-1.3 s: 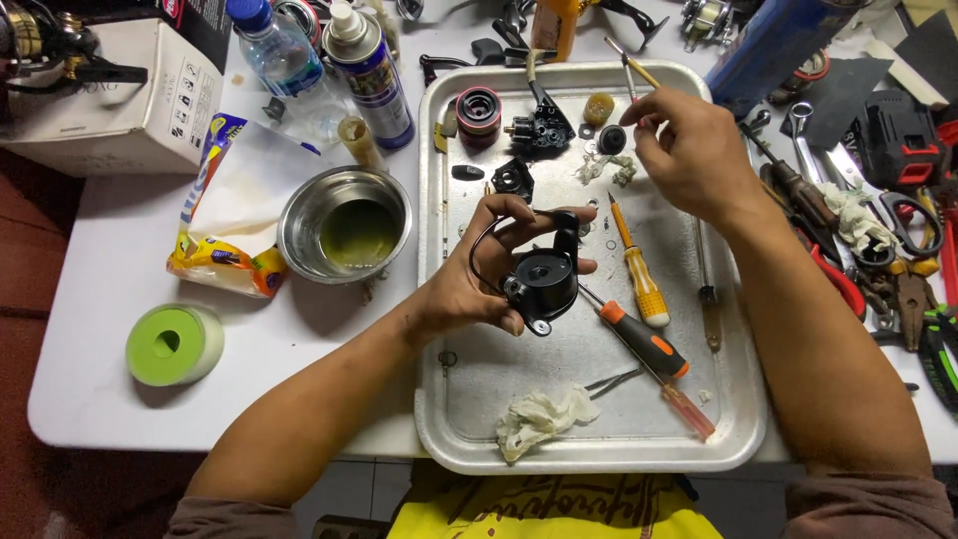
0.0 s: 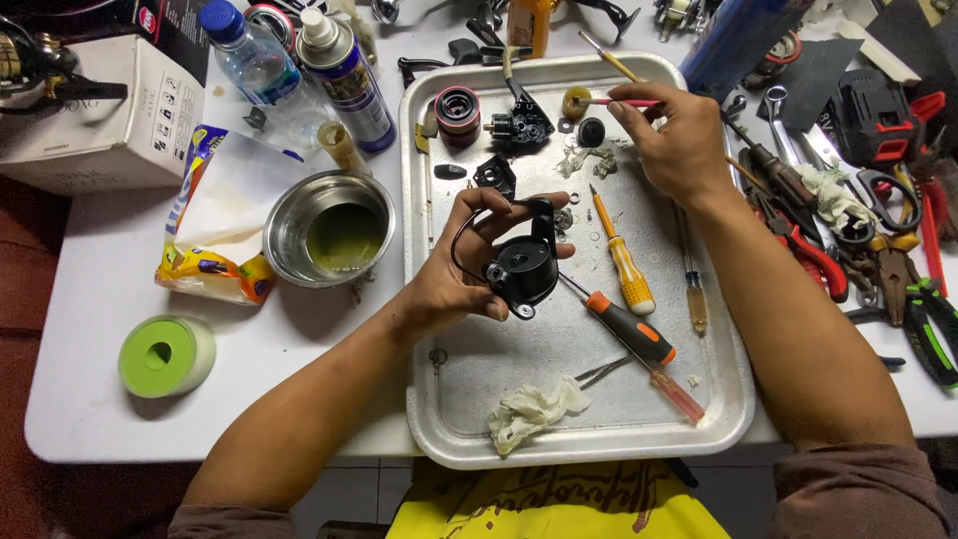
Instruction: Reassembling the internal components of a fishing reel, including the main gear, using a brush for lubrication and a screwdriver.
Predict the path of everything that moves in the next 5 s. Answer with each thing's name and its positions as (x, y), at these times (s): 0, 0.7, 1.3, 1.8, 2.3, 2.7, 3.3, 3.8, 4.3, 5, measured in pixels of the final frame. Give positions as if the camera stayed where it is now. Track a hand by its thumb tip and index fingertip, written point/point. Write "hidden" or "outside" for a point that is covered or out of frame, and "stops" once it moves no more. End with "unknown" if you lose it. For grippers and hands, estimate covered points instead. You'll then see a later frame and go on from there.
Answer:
red-handled small brush: (632, 102) (679, 83) (608, 226) (612, 240) (606, 230) (606, 228) (592, 234) (600, 250) (616, 254) (612, 252)
right hand: (609, 110)/(610, 95) (684, 58)/(674, 77) (600, 219)/(583, 231) (592, 238)/(581, 253) (589, 225)/(578, 237) (587, 222)/(581, 246) (580, 226)/(567, 257) (595, 251)/(579, 240) (625, 259)/(600, 245) (614, 256)/(598, 246)

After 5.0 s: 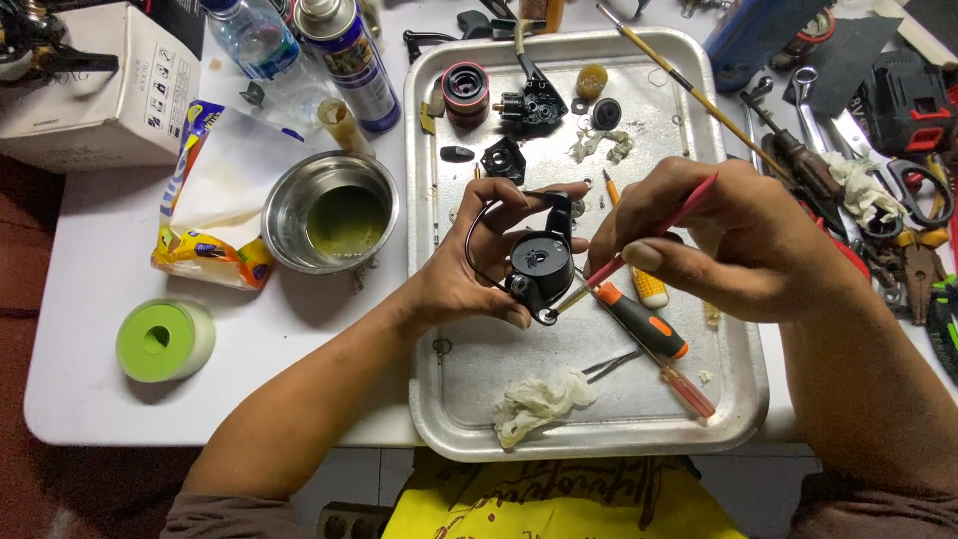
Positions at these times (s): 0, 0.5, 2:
right hand: (634, 252)/(617, 241) (623, 256)/(608, 250) (609, 258)/(597, 240)

